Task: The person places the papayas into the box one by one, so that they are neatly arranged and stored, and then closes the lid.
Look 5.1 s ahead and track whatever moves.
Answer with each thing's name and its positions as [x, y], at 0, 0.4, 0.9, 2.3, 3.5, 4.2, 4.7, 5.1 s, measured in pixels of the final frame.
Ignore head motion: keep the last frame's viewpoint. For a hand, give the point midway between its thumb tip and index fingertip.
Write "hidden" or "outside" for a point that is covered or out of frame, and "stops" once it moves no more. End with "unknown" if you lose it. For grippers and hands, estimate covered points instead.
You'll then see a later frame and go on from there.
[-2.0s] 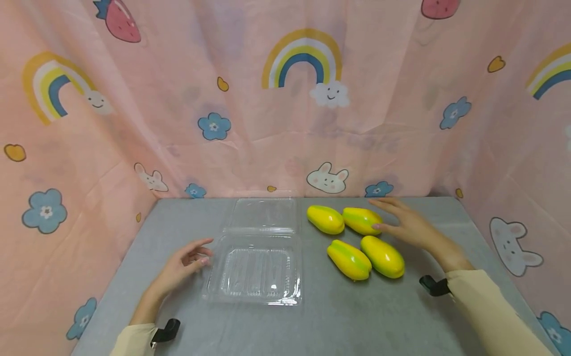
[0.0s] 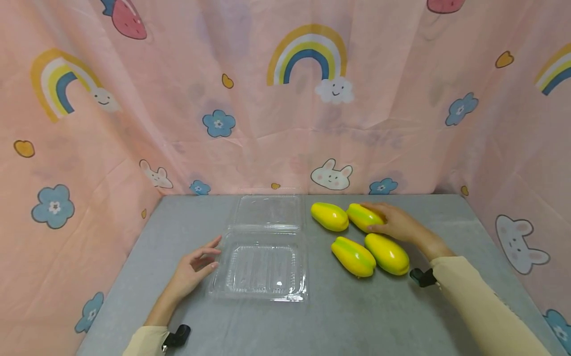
yellow-green papaya: [366, 219] [365, 219] [368, 211] [319, 218] [275, 232] [257, 239] [248, 241] [247, 244]
right hand: [370, 214] [370, 214] [372, 206] [325, 216] [280, 230] [263, 236] [256, 239] [256, 241]

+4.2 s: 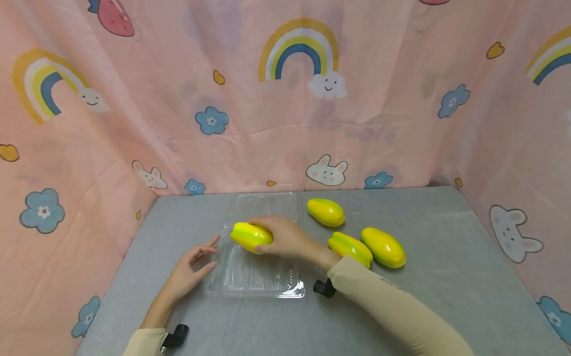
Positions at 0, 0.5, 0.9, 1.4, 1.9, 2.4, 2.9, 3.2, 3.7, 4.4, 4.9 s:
yellow-green papaya: [252, 237] [243, 240] [243, 243] [241, 245] [243, 249] [242, 251] [244, 253] [243, 252] [245, 249] [237, 248] [237, 246]
right hand: [259, 234] [251, 238] [251, 240] [251, 242] [253, 245] [253, 249] [253, 247] stops

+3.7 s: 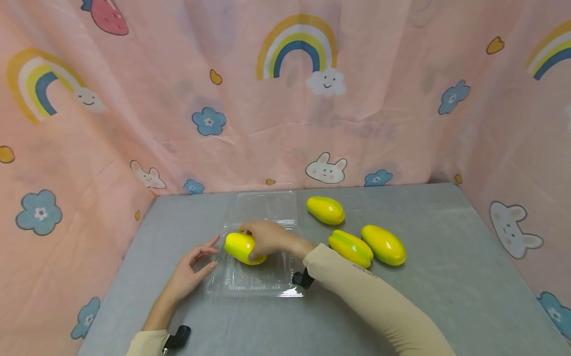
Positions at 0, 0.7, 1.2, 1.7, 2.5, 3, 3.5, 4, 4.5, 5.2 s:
yellow-green papaya: [244, 248] [237, 248] [238, 245] [239, 246] [234, 244] [236, 245] [240, 248] [245, 250] stops
right hand: [253, 244] [249, 245] [249, 244] [249, 245] [249, 242] [250, 243] [253, 243] [256, 239] [275, 222] [313, 199]

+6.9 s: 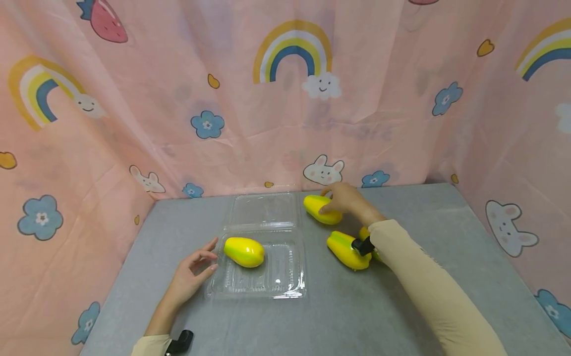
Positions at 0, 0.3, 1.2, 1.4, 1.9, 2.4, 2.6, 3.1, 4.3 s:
yellow-green papaya: [323, 210] [314, 207] [261, 245] [253, 253] [245, 267] [243, 272] [242, 273] [240, 277] [241, 277]
right hand: [327, 203] [319, 200] [268, 240] [260, 247] [253, 263] [252, 268] [251, 268] [249, 267] [254, 250]

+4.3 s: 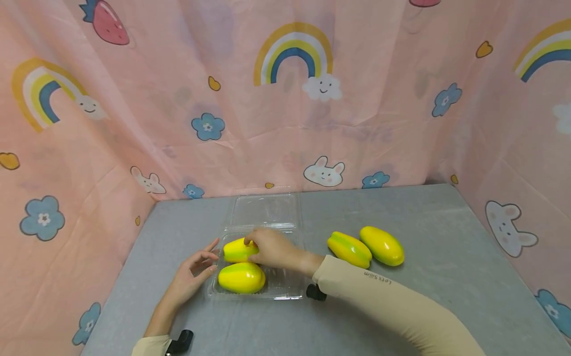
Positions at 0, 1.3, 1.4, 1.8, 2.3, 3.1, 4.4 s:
yellow-green papaya: [350, 250] [350, 250] [350, 252] [349, 252] [349, 252] [330, 228] [274, 243]
right hand: [255, 251] [343, 236] [346, 239] [352, 251] [353, 250] [335, 227] [281, 241]

